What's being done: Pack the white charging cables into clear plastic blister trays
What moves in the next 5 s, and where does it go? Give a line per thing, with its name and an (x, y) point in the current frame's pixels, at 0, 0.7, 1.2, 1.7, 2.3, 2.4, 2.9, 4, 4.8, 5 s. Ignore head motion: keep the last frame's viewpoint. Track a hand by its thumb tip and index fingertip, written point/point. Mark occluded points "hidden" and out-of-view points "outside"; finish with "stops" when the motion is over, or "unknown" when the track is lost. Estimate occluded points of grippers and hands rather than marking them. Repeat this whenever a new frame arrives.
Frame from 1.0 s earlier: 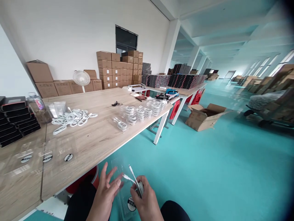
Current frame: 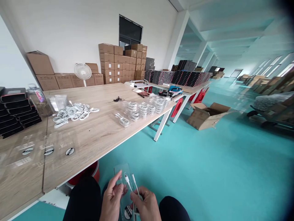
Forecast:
coiled white charging cable: (136, 193) (128, 196) (123, 191) (127, 189) (124, 192) (124, 198) (127, 199) (124, 210) (125, 203) (126, 203)
clear plastic blister tray: (126, 193) (124, 197) (121, 192) (122, 191) (122, 194) (120, 194) (121, 192) (122, 201) (124, 195) (124, 195)
left hand: (122, 180)/(120, 171) (123, 181)/(122, 183) (121, 174)/(118, 182) (123, 177)/(121, 172) (124, 174)/(121, 180) (120, 172)/(118, 177) (120, 170)/(117, 174) (126, 181)/(124, 187) (126, 188)/(122, 172) (125, 188)/(123, 173)
right hand: (131, 190)/(133, 199) (126, 201)/(126, 206) (124, 193)/(122, 195) (131, 183)/(129, 193) (130, 191)/(127, 195) (129, 199)/(127, 194) (132, 206)/(127, 199) (129, 196)/(125, 189) (128, 204)/(126, 201) (127, 206)/(126, 201)

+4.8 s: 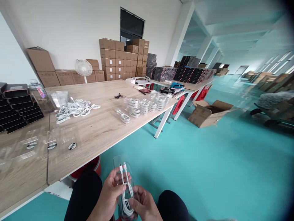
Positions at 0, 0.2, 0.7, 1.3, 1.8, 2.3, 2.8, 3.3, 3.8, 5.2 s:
coiled white charging cable: (126, 195) (127, 196) (131, 204) (130, 203) (124, 192) (129, 126) (124, 111) stops
clear plastic blister tray: (125, 188) (125, 188) (130, 196) (129, 195) (123, 184) (127, 124) (124, 111) (125, 113) stops
coiled white charging cable: hidden hidden hidden hidden hidden hidden hidden hidden (70, 101) (127, 166)
left hand: (127, 181)/(123, 167) (127, 181)/(124, 168) (132, 189)/(133, 177) (131, 186)/(133, 176) (121, 171)/(119, 163) (113, 140)/(109, 129) (113, 147)/(116, 135) (82, 109)/(79, 106) (73, 99)/(72, 103) unknown
right hand: (129, 197)/(128, 194) (129, 198)/(127, 194) (136, 172)/(132, 168) (135, 172)/(131, 167) (131, 189)/(138, 170) (131, 137)/(132, 125) (118, 121)/(115, 117) (116, 125)/(113, 126) (116, 125)/(113, 127) (134, 147)/(118, 155)

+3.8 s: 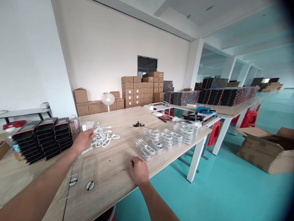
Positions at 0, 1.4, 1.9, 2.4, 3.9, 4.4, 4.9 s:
coiled white charging cable: (93, 134) outside outside outside outside outside outside
clear plastic blister tray: (90, 176) (90, 176) (90, 176) (90, 176) (90, 176) (101, 189) outside
right hand: (133, 163)/(130, 164) (158, 209)/(137, 218) outside outside outside outside outside

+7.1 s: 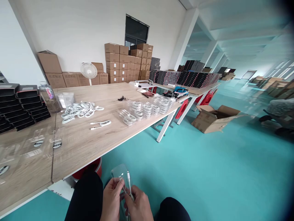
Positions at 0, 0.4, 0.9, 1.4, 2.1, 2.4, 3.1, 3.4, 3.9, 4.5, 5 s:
coiled white charging cable: (128, 194) (128, 189) (130, 196) (129, 196) (127, 195) (126, 195) (127, 192) (126, 193) (124, 200) (125, 210) (126, 194)
clear plastic blister tray: (124, 193) (124, 189) (125, 187) (126, 190) (124, 192) (121, 190) (122, 187) (121, 188) (121, 193) (123, 201) (123, 189)
left hand: (126, 177)/(122, 184) (124, 174)/(120, 181) (124, 172)/(124, 176) (128, 175)/(124, 170) (127, 173)/(125, 177) (121, 166)/(119, 171) (119, 166)/(118, 168) (119, 167)/(117, 169) (123, 172)/(121, 176) (126, 179)/(125, 185) (124, 176)/(122, 169)
right hand: (126, 191)/(127, 200) (127, 189)/(126, 190) (131, 181)/(129, 187) (135, 184)/(134, 194) (135, 190)/(131, 195) (131, 205)/(129, 188) (137, 199)/(134, 178) (132, 198)/(127, 188) (127, 205)/(124, 194) (125, 198)/(123, 199) (128, 194)/(125, 191)

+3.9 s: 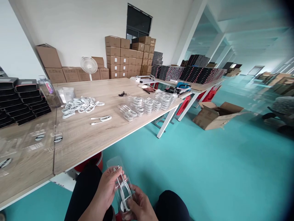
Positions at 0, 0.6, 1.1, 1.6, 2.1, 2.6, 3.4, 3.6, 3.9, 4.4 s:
coiled white charging cable: (124, 192) (125, 202) (126, 187) (122, 187) (124, 187) (122, 178) (135, 139) (136, 116) (130, 108) (129, 109)
clear plastic blister tray: (121, 186) (123, 194) (124, 182) (120, 182) (123, 182) (121, 173) (134, 137) (134, 114) (129, 109) (128, 110)
left hand: (124, 166)/(121, 170) (127, 173)/(125, 178) (125, 170)/(122, 163) (125, 174)/(118, 159) (125, 176)/(121, 161) (118, 166)/(118, 156) (107, 133)/(106, 122) (100, 125)/(101, 116) (100, 125)/(103, 124) (98, 124)/(100, 124)
right hand: (127, 197)/(125, 186) (125, 190)/(124, 191) (128, 187)/(125, 184) (124, 201)/(125, 177) (126, 200)/(123, 177) (136, 183)/(136, 171) (135, 148)/(139, 134) (137, 122)/(140, 112) (134, 110)/(135, 104) (123, 144)/(121, 140)

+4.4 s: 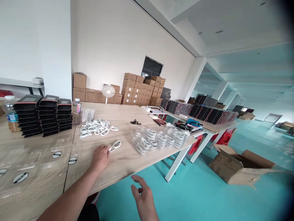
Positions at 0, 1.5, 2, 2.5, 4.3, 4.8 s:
coiled white charging cable: (114, 146) outside outside outside hidden outside
clear plastic blister tray: (74, 154) (74, 154) (74, 154) (74, 154) (90, 165) (134, 220)
right hand: (133, 184)/(130, 177) (158, 218)/(146, 220) outside/(160, 212) outside unknown

